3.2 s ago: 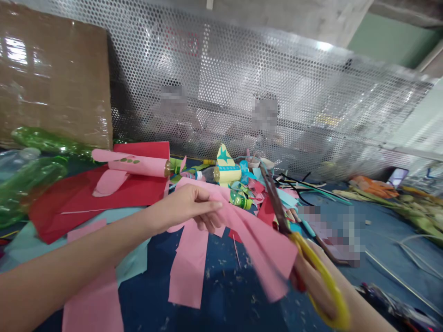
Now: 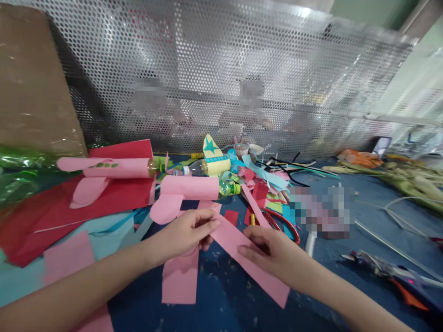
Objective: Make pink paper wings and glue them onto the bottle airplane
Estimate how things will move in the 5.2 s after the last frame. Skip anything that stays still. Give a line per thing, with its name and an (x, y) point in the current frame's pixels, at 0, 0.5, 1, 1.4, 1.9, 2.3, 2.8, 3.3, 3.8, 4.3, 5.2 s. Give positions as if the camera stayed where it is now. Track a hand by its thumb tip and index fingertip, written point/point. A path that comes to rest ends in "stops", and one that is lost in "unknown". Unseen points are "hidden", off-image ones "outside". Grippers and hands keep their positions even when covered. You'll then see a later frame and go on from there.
wide pink paper strip: (248, 258) (236, 261) (226, 265) (223, 257) (223, 266) (228, 263) (236, 261) (230, 232) (229, 239) (232, 246) (256, 215)
left hand: (224, 224)/(220, 231) (224, 220)/(222, 234) (230, 228)/(224, 231) (220, 212)/(220, 223) (219, 217)/(217, 210) (216, 214)/(205, 215) (220, 223)/(218, 210) (218, 219)/(218, 218) (222, 224)/(223, 228) (215, 210)/(213, 217) (200, 184)/(201, 184)
right hand: (239, 249)/(249, 253) (235, 256)/(234, 242) (238, 278)/(220, 270) (248, 282)/(227, 286) (244, 301)/(228, 303) (252, 293)/(226, 287) (237, 260)/(226, 241) (247, 227)/(249, 237) (244, 238)/(242, 238) (241, 256)/(255, 259) (258, 208)/(254, 210)

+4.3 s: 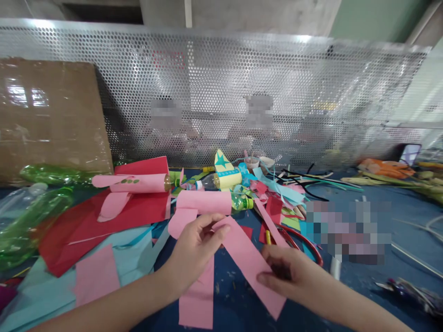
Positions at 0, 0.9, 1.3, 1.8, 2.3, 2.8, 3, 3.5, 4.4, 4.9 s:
wide pink paper strip: (251, 265) (273, 231) (284, 218) (274, 242) (255, 280) (254, 284) (257, 288) (265, 287) (281, 325) (284, 326)
white marker with green end: (336, 267) (336, 267) (336, 267) (336, 267) (336, 267) (336, 267) (336, 267) (337, 266) (281, 251) (275, 254)
left hand: (232, 226)/(230, 232) (216, 199)/(217, 199) (219, 211)/(223, 186) (238, 214)/(237, 204) (248, 256)/(242, 243) (246, 260)/(238, 230) (248, 267)/(247, 234) (252, 273)/(264, 268) outside/(278, 322) outside
right hand: (259, 276)/(275, 280) (275, 224)/(271, 226) (287, 213)/(285, 215) (271, 230)/(272, 233) (269, 244)/(270, 232) (279, 244)/(276, 227) (274, 231)/(276, 220) (331, 246)/(330, 246) (272, 238)/(267, 250) (260, 251)/(275, 260)

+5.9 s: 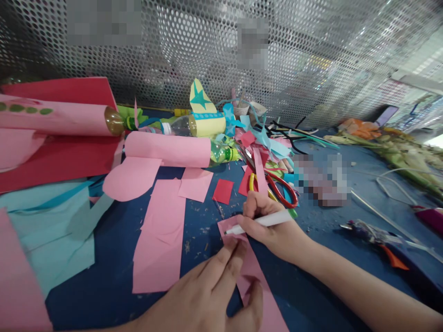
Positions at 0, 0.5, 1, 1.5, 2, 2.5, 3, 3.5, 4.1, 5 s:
wide pink paper strip: (253, 279) (254, 279) (254, 280) (254, 278) (254, 278) (266, 291) (249, 286) (258, 285) (262, 285) (256, 281)
white marker with green end: (263, 221) (263, 219) (270, 216) (276, 215) (283, 213) (303, 199) (311, 198) (299, 200) (272, 220) (271, 219)
left hand: (234, 303)/(256, 286) (234, 299)/(254, 279) (233, 293)/(259, 287) (233, 292)/(258, 285) (235, 294)/(257, 286) (246, 308)/(261, 281) outside/(253, 286) outside/(260, 280) (226, 301)/(256, 276) (241, 321)/(255, 285)
right hand: (237, 218)/(255, 222) (238, 211)/(255, 218) (246, 208)/(264, 216) (251, 211)/(270, 214) (256, 206)/(276, 212) (268, 183)/(278, 195) (270, 182)/(282, 194) (262, 185)/(269, 196) (242, 215)/(261, 220) (244, 215)/(261, 220)

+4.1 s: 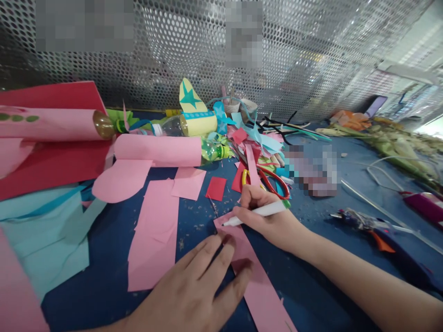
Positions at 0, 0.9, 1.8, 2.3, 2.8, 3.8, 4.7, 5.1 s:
wide pink paper strip: (253, 277) (247, 273) (247, 273) (247, 274) (248, 275) (248, 275) (226, 268) (223, 262)
white marker with green end: (258, 213) (256, 212) (256, 214) (256, 213) (262, 208) (272, 210) (295, 179) (325, 241)
left hand: (220, 294)/(248, 268) (233, 311)/(247, 277) (230, 305)/(247, 277) (226, 291)/(246, 276) (223, 292)/(246, 276) (223, 296)/(249, 278) (232, 297)/(228, 247) (228, 283)/(221, 225)
right hand: (233, 211)/(251, 214) (235, 211)/(251, 214) (234, 214)/(250, 216) (234, 211)/(250, 215) (241, 205)/(257, 210) (250, 211)/(266, 212) (302, 185)/(276, 173) (310, 199)/(284, 190)

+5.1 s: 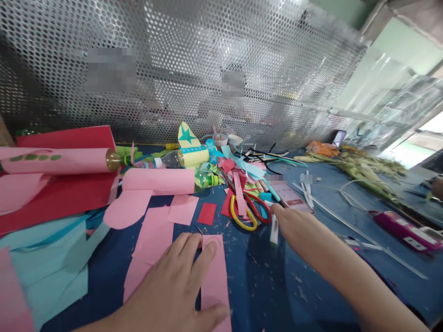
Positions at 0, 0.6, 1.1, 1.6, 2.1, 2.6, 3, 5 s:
scissors with yellow and red handles: (244, 201) (243, 202) (242, 203) (243, 196) (251, 204) (249, 207) (265, 195) (230, 242)
wide pink paper strip: (215, 286) (213, 284) (211, 295) (206, 275) (179, 257) (196, 272) (184, 252) (194, 263)
narrow pink paper strip: (239, 195) (239, 195) (249, 197) (251, 196) (245, 200) (238, 205) (233, 208) (233, 208)
left hand: (219, 308)/(213, 248) (199, 292)/(223, 248) (200, 287)/(222, 246) (219, 245)/(217, 251) (200, 212)/(199, 213) (218, 235)/(205, 261) (206, 217)/(191, 236) (202, 211)/(186, 241)
right hand: (290, 222)/(270, 214) (249, 208)/(254, 202) (247, 217)/(252, 216) (247, 198)/(247, 208) (275, 195)/(247, 224) (262, 193)/(241, 233) (281, 170)/(262, 217) (242, 305)/(211, 242)

